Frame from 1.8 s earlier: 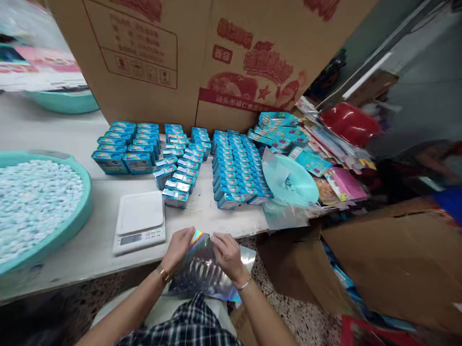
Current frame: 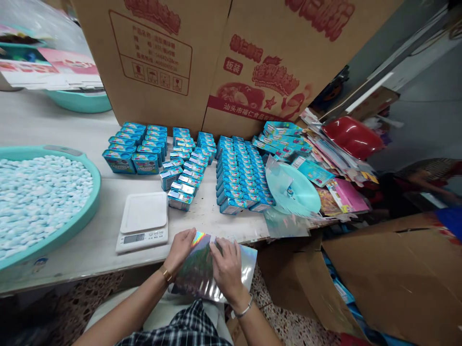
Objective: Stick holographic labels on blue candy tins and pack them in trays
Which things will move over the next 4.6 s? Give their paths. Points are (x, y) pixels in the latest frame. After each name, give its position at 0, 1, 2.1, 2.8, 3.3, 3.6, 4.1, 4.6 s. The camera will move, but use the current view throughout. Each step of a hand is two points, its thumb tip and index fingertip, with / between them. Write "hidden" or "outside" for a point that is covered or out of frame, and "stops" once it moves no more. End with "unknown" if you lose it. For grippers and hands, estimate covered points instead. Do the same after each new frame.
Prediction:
holographic label sheet: (214, 269) (159, 235) (148, 225) stops
holographic label strip: hidden (221, 216) (231, 203) (232, 200) (232, 201) (234, 201) hidden hidden
holographic label strip: hidden (236, 248) (240, 219) (237, 218) (235, 217) (234, 208) (230, 191) (229, 191)
left hand: (198, 228)/(195, 242) (132, 188)/(128, 189) (224, 200)/(220, 210) (225, 197)/(222, 206) (227, 198)/(223, 208) (225, 199)/(221, 208) (218, 196)/(224, 198) (224, 187)/(222, 197)
right hand: (217, 256)/(208, 244) (237, 214)/(235, 222) (239, 198)/(237, 204) (242, 197)/(241, 203) (240, 198)/(241, 202) (244, 196)/(246, 201) (237, 185)/(242, 183) (238, 186)/(243, 183)

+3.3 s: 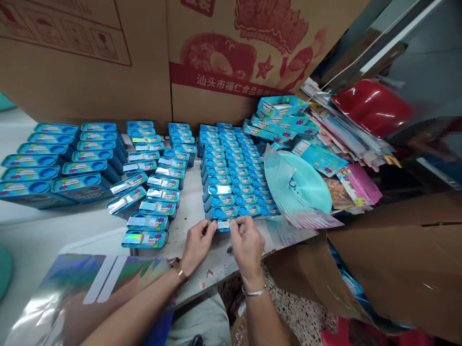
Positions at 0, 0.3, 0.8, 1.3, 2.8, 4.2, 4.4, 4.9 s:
holographic label sheet: (94, 303) (94, 303) (94, 303) (94, 303) (94, 303) (161, 343) outside outside
holographic label strip: (230, 250) (226, 241) (218, 224) (216, 217) hidden hidden hidden hidden
left hand: (216, 223)/(212, 236) (214, 224)/(210, 237) (197, 247)/(211, 227) (208, 212)/(208, 224) (207, 249)/(211, 233) (127, 296)/(134, 312) (128, 299)/(138, 311) (122, 307)/(132, 322)
right hand: (233, 220)/(236, 223) (240, 219)/(242, 222) (227, 216)/(234, 206) (228, 209)/(235, 200) (170, 279)/(170, 261) (159, 315)/(138, 291) (156, 327)/(133, 302) (135, 339)/(131, 300)

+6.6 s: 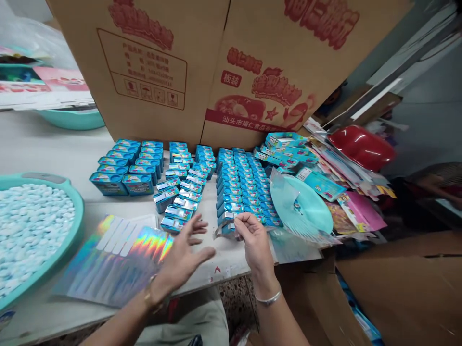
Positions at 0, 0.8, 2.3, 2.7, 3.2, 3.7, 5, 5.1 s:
holographic label strip: (224, 225) (235, 190) (230, 193) (231, 194) (229, 201) stops
holographic label strip: hidden (232, 210) hidden hidden hidden (229, 196) stops
left hand: (210, 243)/(201, 215) (225, 203)/(222, 195) (214, 196)/(216, 196) (222, 193)/(220, 188) (223, 195)/(220, 189) (223, 195)/(220, 189) (220, 191)/(218, 203) (220, 191)/(219, 203)
right hand: (236, 220)/(236, 223) (239, 202)/(247, 196) (239, 196)/(240, 195) (248, 193)/(245, 192) (242, 193)/(244, 198) (235, 192)/(239, 199) stops

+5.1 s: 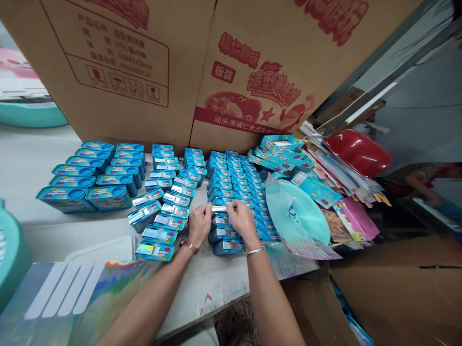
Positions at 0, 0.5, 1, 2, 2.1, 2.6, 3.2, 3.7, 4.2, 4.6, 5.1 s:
holographic label sheet: (71, 308) (71, 308) (71, 308) outside outside outside (148, 330) (151, 324) (154, 315) (157, 308) (140, 218)
left hand: (211, 204)/(210, 218) (213, 206)/(209, 220) (214, 216)/(216, 215) (122, 299)/(125, 308) (136, 294)/(136, 304) (154, 285)/(151, 294) (157, 278)/(151, 290) (159, 280)/(151, 294) (158, 278)/(154, 289) (157, 271)/(150, 283) (141, 178)/(138, 172)
right hand: (230, 205)/(231, 213) (230, 206)/(229, 208) (245, 216)/(249, 211) (186, 284)/(190, 256) (167, 293)/(158, 271) (176, 297)/(163, 276) (181, 302)/(168, 280) (177, 308)/(167, 292) (174, 312)/(164, 295) (172, 315)/(167, 300) (222, 250)/(216, 248)

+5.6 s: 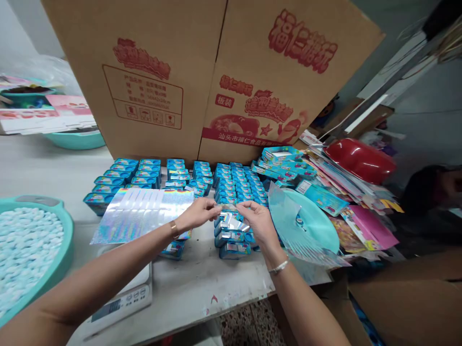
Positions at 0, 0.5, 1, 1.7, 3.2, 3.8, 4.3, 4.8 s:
holographic label strip: (237, 224) hidden hidden (234, 197) (225, 197) (224, 198) (226, 200) hidden
left hand: (224, 207)/(217, 218) (218, 204)/(215, 210) (220, 204)/(215, 211) (235, 192)/(233, 202) (218, 193)/(219, 188) (218, 196)/(219, 187) (218, 194)/(220, 183) (161, 196)/(166, 190)
right hand: (236, 203)/(237, 207) (234, 204)/(233, 208) (233, 205)/(233, 207) (237, 193)/(238, 196) (230, 194)/(230, 189) (231, 197)/(230, 192) (242, 197)/(236, 192) (177, 196)/(174, 186)

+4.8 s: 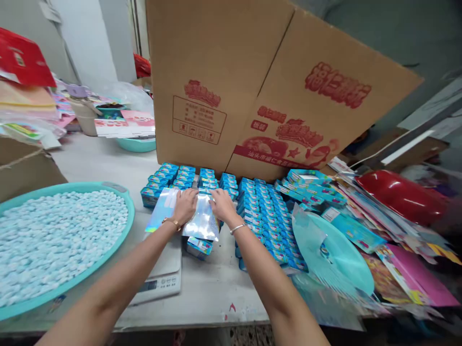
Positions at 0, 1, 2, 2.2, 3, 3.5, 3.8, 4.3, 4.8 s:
holographic label strip: hidden hidden hidden hidden (227, 200) (256, 200) (249, 202) stops
holographic label strip: hidden hidden hidden hidden (240, 213) (263, 215) (250, 217) stops
left hand: (197, 197)/(200, 194) (190, 199)/(191, 183) (191, 199)/(191, 183) (191, 199)/(191, 183) (203, 187)/(205, 184) (252, 200)/(245, 207) (245, 198)/(241, 202) (242, 201)/(240, 202) (241, 201)/(241, 203)
right hand: (210, 200)/(208, 191) (199, 201)/(196, 199) (198, 206)/(194, 200) (198, 206)/(195, 202) (236, 195)/(236, 198) (261, 199)/(263, 202) (255, 203)/(255, 205) (253, 203)/(253, 206) (255, 206)/(254, 202)

